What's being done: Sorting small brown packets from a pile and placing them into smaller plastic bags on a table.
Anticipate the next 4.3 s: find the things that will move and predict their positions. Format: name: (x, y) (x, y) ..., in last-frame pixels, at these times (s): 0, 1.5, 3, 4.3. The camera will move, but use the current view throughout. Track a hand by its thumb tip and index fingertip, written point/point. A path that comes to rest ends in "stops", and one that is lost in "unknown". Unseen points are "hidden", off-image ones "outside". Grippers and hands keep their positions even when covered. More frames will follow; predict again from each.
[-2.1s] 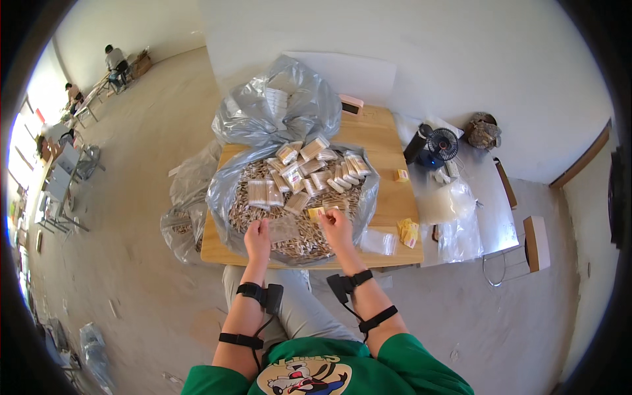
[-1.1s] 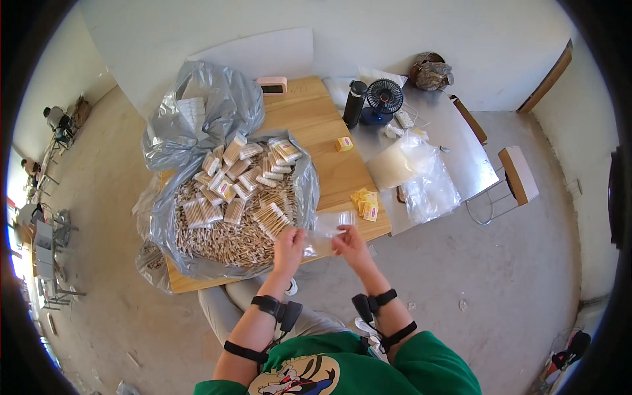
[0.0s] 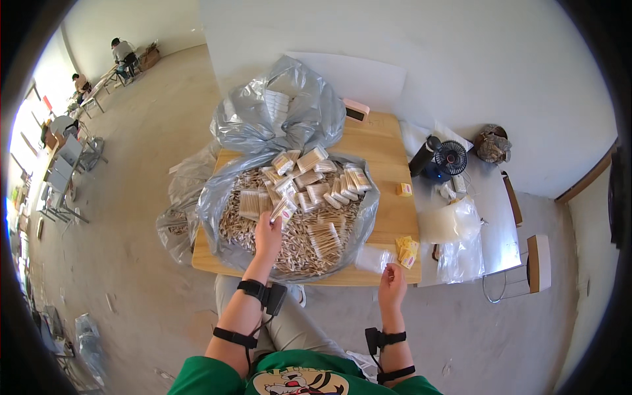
clear cotton swab packet: (283, 211) (292, 244) (304, 235) (300, 239)
yellow paper label: (286, 212) hidden hidden (300, 239)
left hand: (280, 220)/(275, 215) (300, 248)/(295, 250) (297, 231)/(293, 232) (287, 227)/(283, 232)
right hand: (384, 271)/(387, 265) (309, 248)/(305, 240) (312, 224)/(312, 224) (317, 226)/(317, 231)

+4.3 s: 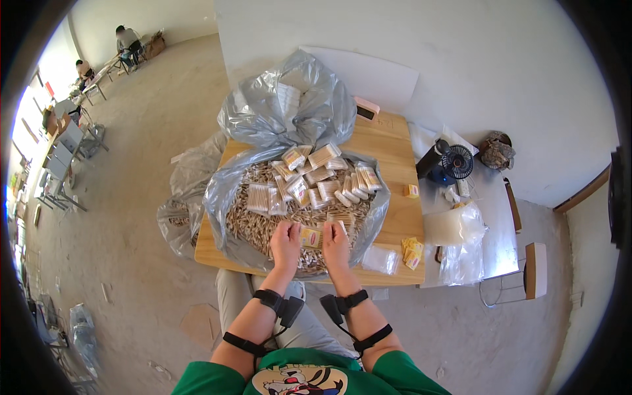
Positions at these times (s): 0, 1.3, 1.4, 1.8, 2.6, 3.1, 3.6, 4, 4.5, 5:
clear cotton swab packet: (310, 237) (283, 235) (269, 232) (258, 230) (345, 270) (381, 260) stops
yellow paper label: (310, 237) (297, 240) (292, 239) (301, 238) (414, 253) (414, 257) hidden hidden hidden hidden
clear cotton swab packet: (258, 197) (258, 197) (258, 197) (258, 197) (258, 197) (258, 197) (258, 197) (255, 194) (313, 233) (317, 241)
left hand: (297, 224)/(293, 229) (265, 221)/(262, 221) (256, 221)/(253, 221) (240, 220)/(240, 227) (335, 246)/(334, 247) (342, 246)/(338, 248) (262, 209)/(255, 205) (259, 202)/(244, 194) (310, 240)/(306, 233) (317, 244)/(308, 249)
right hand: (327, 224)/(326, 229) (305, 232)/(308, 223) (300, 236)/(302, 227) (308, 238)/(310, 236) (409, 253)/(413, 250) (389, 269)/(398, 263) (392, 258)/(403, 251) (396, 271)/(402, 265) (331, 233)/(332, 229) (324, 243)/(326, 241)

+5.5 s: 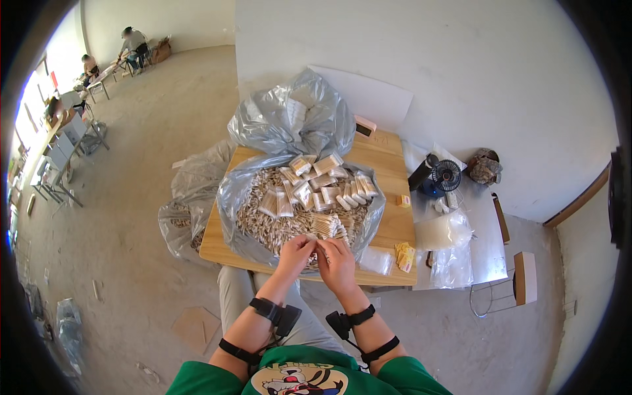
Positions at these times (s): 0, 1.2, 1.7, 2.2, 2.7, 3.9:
clear cotton swab packet: (316, 245) (316, 228) (306, 232) (303, 229) (305, 229) (300, 239)
left hand: (314, 241)/(314, 248) (301, 229)/(293, 227) (306, 235)/(298, 234) (294, 226)/(291, 229) (292, 228)/(290, 231) (288, 232)/(285, 237)
right hand: (324, 251)/(322, 241) (328, 237)/(324, 230) (312, 226)/(312, 224) (317, 222)/(317, 221) (324, 225)/(320, 231) (315, 227)/(315, 235)

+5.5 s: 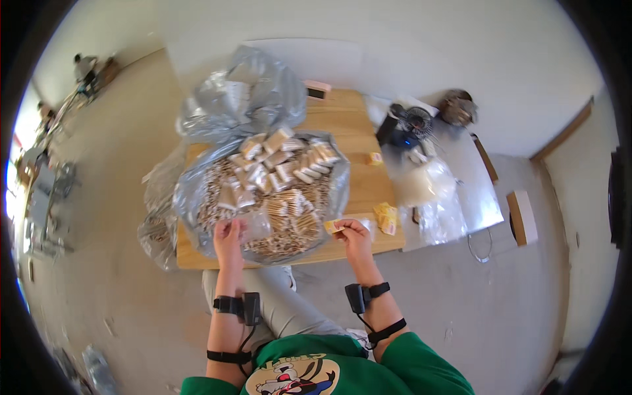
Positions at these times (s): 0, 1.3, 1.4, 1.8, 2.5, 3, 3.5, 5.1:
clear cotton swab packet: (254, 226) (356, 229) stops
yellow paper label: (334, 226) (391, 226) (391, 226) hidden hidden hidden hidden hidden
clear cotton swab packet: (243, 195) (243, 195) (243, 195) (243, 195) (266, 212) (281, 232) (285, 235) (278, 225)
left hand: (236, 221)/(235, 223) (288, 220)/(288, 222) (278, 218)/(278, 221) (240, 201)/(231, 203) (259, 218)/(254, 216) (282, 229)/(284, 238) (287, 238)/(285, 239) (275, 221)/(272, 221)
right hand: (342, 230)/(338, 225) (372, 234)/(381, 227) (364, 229)/(373, 222) (375, 232)/(384, 223) (305, 220)/(307, 212) (285, 235)/(283, 233) (290, 240)/(284, 231) (284, 212)/(284, 212)

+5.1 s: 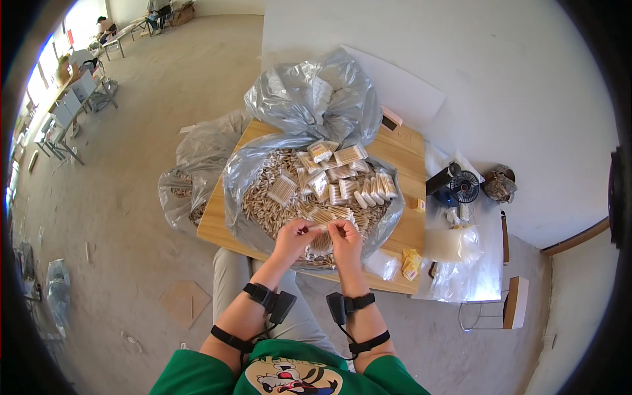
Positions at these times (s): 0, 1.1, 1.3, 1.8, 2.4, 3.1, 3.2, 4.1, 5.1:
clear cotton swab packet: (319, 235) (314, 238) (304, 226) (289, 225) (289, 223) (346, 262) (351, 267) (377, 260) (381, 265)
yellow paper label: hidden hidden hidden (308, 225) (346, 245) (408, 269) (410, 269) (412, 268) hidden
left hand: (318, 231)/(314, 229) (298, 220)/(293, 229) (280, 211)/(276, 221) (284, 212)/(277, 212) (269, 208)/(269, 212) (333, 244)/(331, 244) (340, 249)/(338, 249) (288, 215)/(283, 213) (278, 197)/(268, 188)
right hand: (330, 225)/(330, 225) (331, 227)/(330, 233) (334, 214)/(333, 220) (308, 225)/(309, 222) (346, 253)/(347, 248) (408, 272)/(411, 271) (408, 273)/(410, 272) (386, 260)/(395, 254) (377, 257)/(387, 246)

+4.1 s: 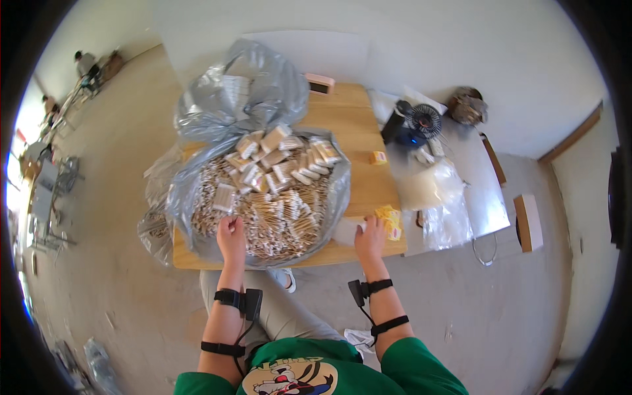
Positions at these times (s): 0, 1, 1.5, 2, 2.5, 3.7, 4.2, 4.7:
clear cotton swab packet: (225, 197) (220, 196) (269, 220) (272, 236) (277, 239) (255, 220) (255, 218) (255, 229)
left hand: (242, 219)/(237, 218) (226, 205)/(216, 200) (251, 218)/(262, 217) (273, 229)/(280, 238) (280, 240)/(278, 242) (257, 221)/(251, 220) (240, 214)/(239, 220) (237, 218)/(236, 226)
right hand: (361, 228)/(368, 218) (350, 227)/(358, 213) (288, 211)/(286, 207) (283, 241)/(277, 234) (288, 240)/(282, 232) (261, 209)/(263, 208) (272, 209)/(271, 215) (275, 210)/(281, 217)

